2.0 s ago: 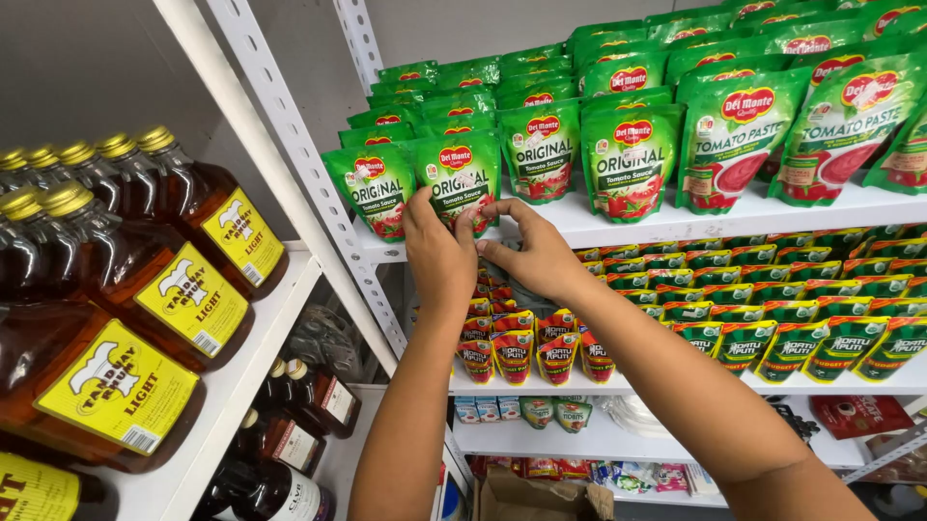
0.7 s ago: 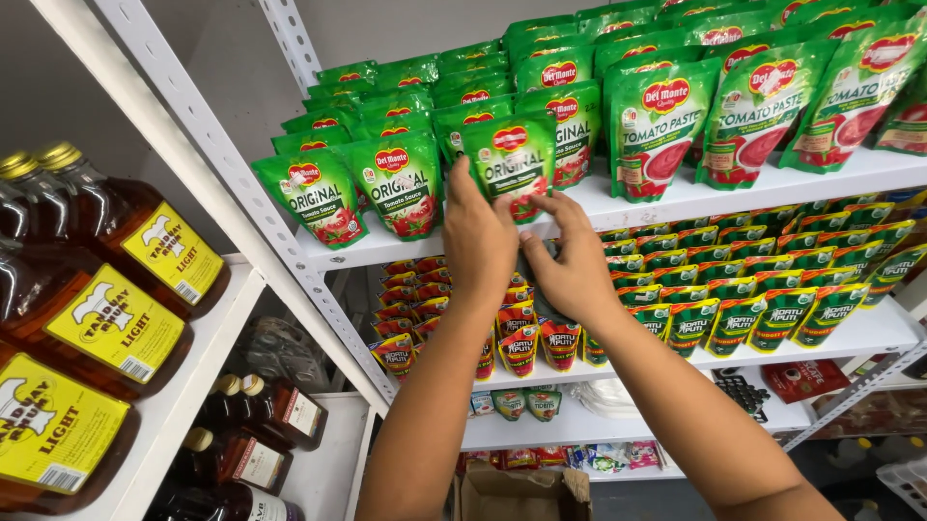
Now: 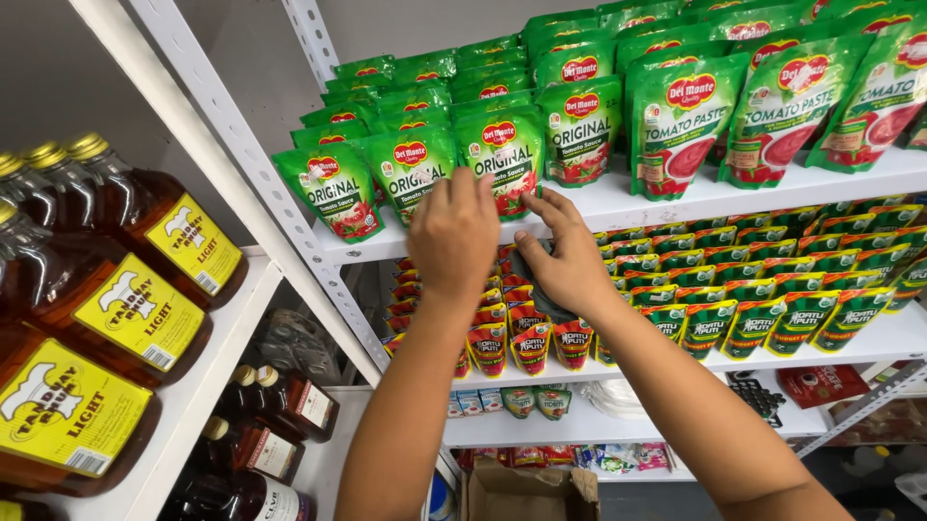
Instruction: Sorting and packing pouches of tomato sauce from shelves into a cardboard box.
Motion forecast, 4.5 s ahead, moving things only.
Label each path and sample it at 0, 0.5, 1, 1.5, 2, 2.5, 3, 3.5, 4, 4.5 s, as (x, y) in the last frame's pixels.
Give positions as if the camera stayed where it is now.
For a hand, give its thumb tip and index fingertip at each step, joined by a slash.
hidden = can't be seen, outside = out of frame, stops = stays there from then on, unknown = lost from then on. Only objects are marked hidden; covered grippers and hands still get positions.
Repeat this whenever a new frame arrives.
dark grey cloth: (545, 294) (537, 296) (549, 303) (542, 303) (548, 276) (552, 282) (546, 269) (594, 268) (658, 264) (665, 286)
green Original tomato sauce pouches: (503, 159) (514, 156) (514, 156) (514, 156) (514, 156) (514, 156) (514, 156) (514, 156) (514, 156) (539, 164)
left hand: (488, 176)/(468, 185) (450, 186)/(363, 122) (461, 212)/(352, 165) (457, 224)/(351, 180) (465, 210)/(376, 166) (449, 156)/(416, 79) (452, 142)/(419, 98) (531, 183)/(522, 165) (640, 175)/(632, 153) (539, 120)/(490, 65)
right hand: (521, 236)/(526, 195) (514, 242)/(521, 196) (524, 249)/(526, 203) (523, 253)/(525, 207) (533, 238)/(537, 202) (535, 243)/(535, 214) (530, 240)/(535, 199) (584, 225)/(593, 197) (661, 214)/(676, 188) (654, 246)/(653, 227)

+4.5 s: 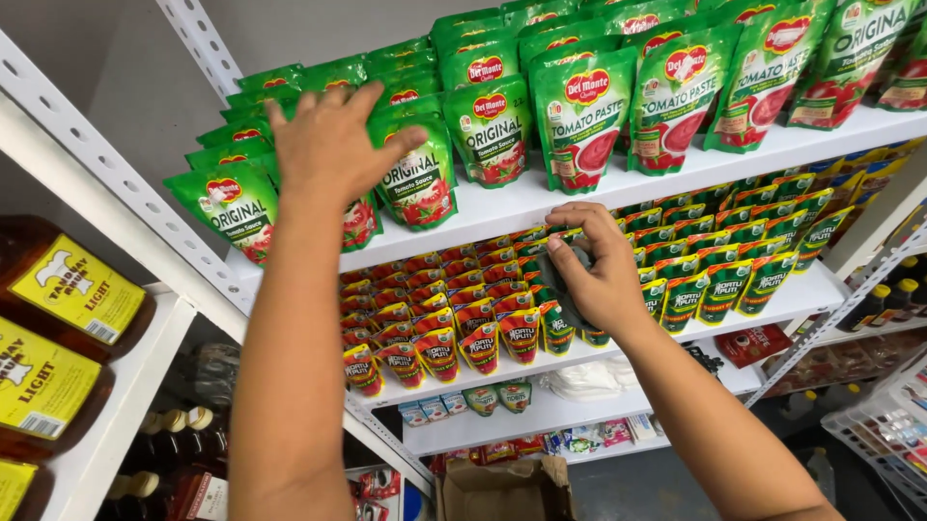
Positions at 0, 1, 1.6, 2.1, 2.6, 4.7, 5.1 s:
dark grey cloth: (566, 279) (577, 391) (587, 453) (546, 406) (474, 277) (523, 413) (487, 271)
green Original tomato sauce pouches: (414, 174) (508, 475) outside (469, 506) (469, 506) hidden hidden
green Original tomato sauce pouches: (232, 213) (232, 213) (232, 213) (232, 213) hidden (458, 496) (458, 496)
left hand: (426, 127)/(369, 74) (515, 452)/(464, 458) (524, 511)/(518, 505) (425, 372)/(422, 367) unknown
right hand: (551, 242)/(549, 224) (569, 357)/(561, 347) (570, 415)/(567, 410) (535, 375)/(529, 365) (460, 262)/(464, 196) (521, 404)/(502, 382) (480, 259)/(470, 208)

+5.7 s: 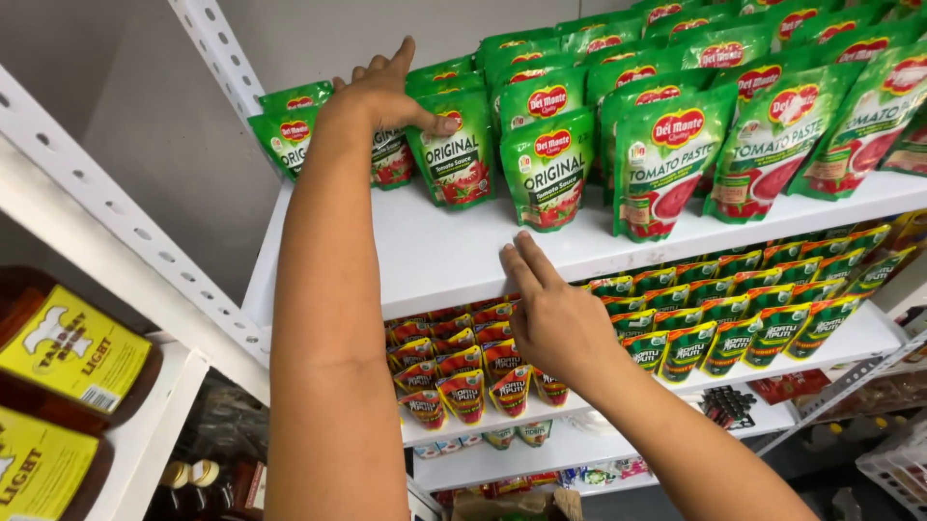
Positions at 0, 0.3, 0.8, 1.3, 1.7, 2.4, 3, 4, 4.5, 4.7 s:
dark grey cloth: hidden hidden hidden (576, 430) (590, 472) (495, 380) (487, 319) (574, 496) (613, 456) (600, 383)
green Original tomato sauce pouches: (450, 149) (449, 152) (430, 194) outside outside outside outside hidden hidden hidden
green Original tomato sauce pouches: (297, 101) (297, 101) (297, 101) hidden hidden hidden hidden outside outside outside
left hand: (452, 137)/(405, 39) (449, 139)/(422, 98) (413, 157)/(395, 157) (447, 498)/(439, 494) outside (383, 298)/(350, 307) unknown
right hand: (521, 308)/(510, 247) (521, 314)/(513, 253) (515, 316)/(501, 256) (570, 399)/(544, 386) (587, 444)/(564, 437) (493, 353)/(470, 342) (485, 304)/(473, 283) (571, 474)/(547, 466) (610, 427)/(583, 399) (599, 360)/(584, 297)

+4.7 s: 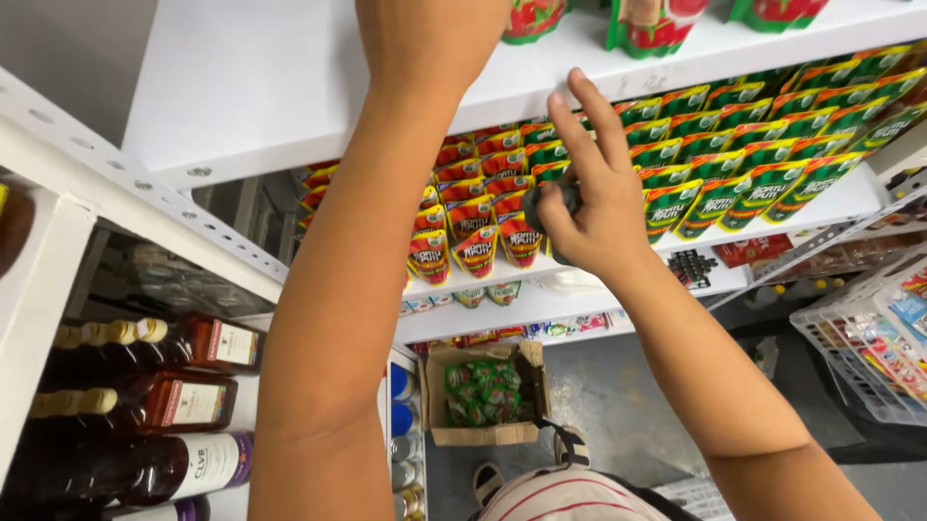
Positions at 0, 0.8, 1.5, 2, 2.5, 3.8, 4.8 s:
dark grey cloth: (552, 210) (540, 358) (559, 398) (572, 271) (570, 123) (560, 226) (552, 404)
green Original tomato sauce pouches: hidden (474, 338) (476, 384) (476, 384) hidden hidden hidden
green tomato paste pouches: hidden hidden hidden hidden outside (483, 77) (481, 398)
right hand: (555, 188)/(547, 108) (509, 354)/(492, 309) (528, 383)/(521, 360) (560, 243)/(559, 212) (544, 102)/(563, 11) (525, 224)/(569, 84) (520, 405)/(518, 359)

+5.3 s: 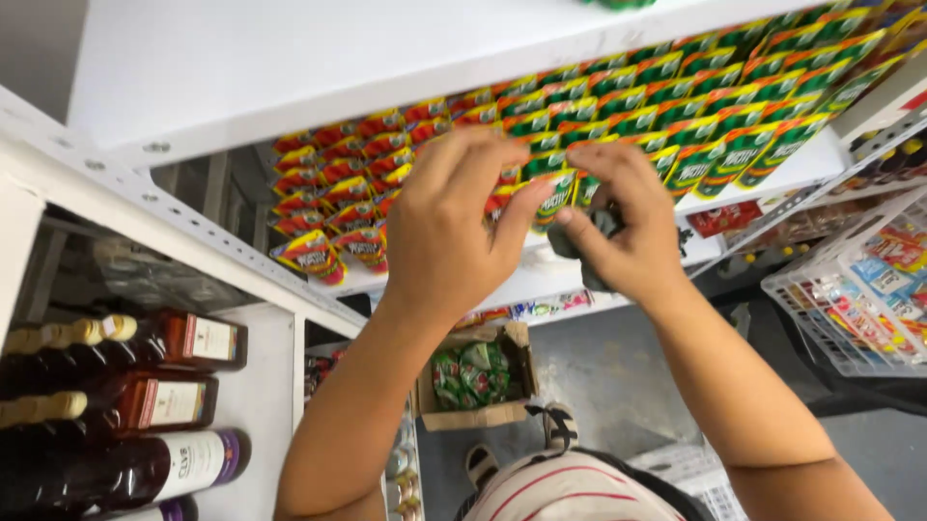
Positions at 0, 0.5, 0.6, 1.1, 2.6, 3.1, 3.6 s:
dark grey cloth: (587, 243) (646, 89) (657, 82) (641, 100) (550, 301) (636, 86) (628, 51)
green tomato paste pouches: hidden outside outside outside (486, 358) (486, 358) hidden
left hand: (546, 187)/(518, 161) outside outside outside (476, 324)/(462, 323) unknown
right hand: (559, 218)/(571, 166) (610, 69)/outside (619, 66)/outside (601, 79)/outside (523, 319)/(503, 279) (620, 45)/(632, 4) (636, 18)/(618, 11)

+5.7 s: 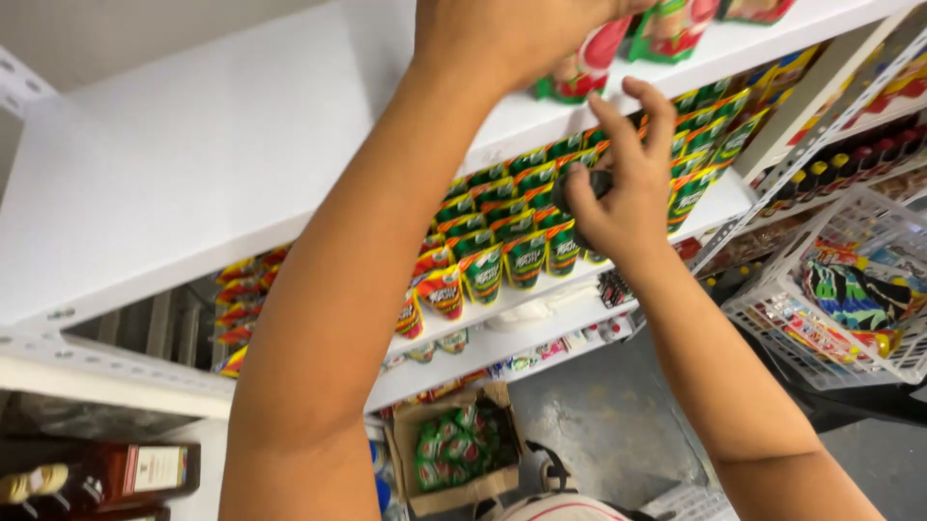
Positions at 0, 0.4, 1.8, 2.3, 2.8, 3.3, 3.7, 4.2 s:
dark grey cloth: (582, 188) (601, 191) (565, 328) (520, 361) (523, 239) (574, 124) stops
green tomato paste pouches: (582, 61) (573, 33) (486, 467) (416, 470) (416, 470) hidden hidden hidden
left hand: outside/(587, 44) outside (463, 430)/(453, 431) (432, 419)/(421, 388) (446, 204)/(441, 169) outside outside outside
right hand: (582, 167)/(594, 100) (589, 179)/(599, 109) (553, 294)/(545, 284) (506, 327)/(500, 319) (513, 195)/(505, 170) (561, 87)/(552, 77) (572, 86)/(550, 60) (568, 88)/(545, 60)

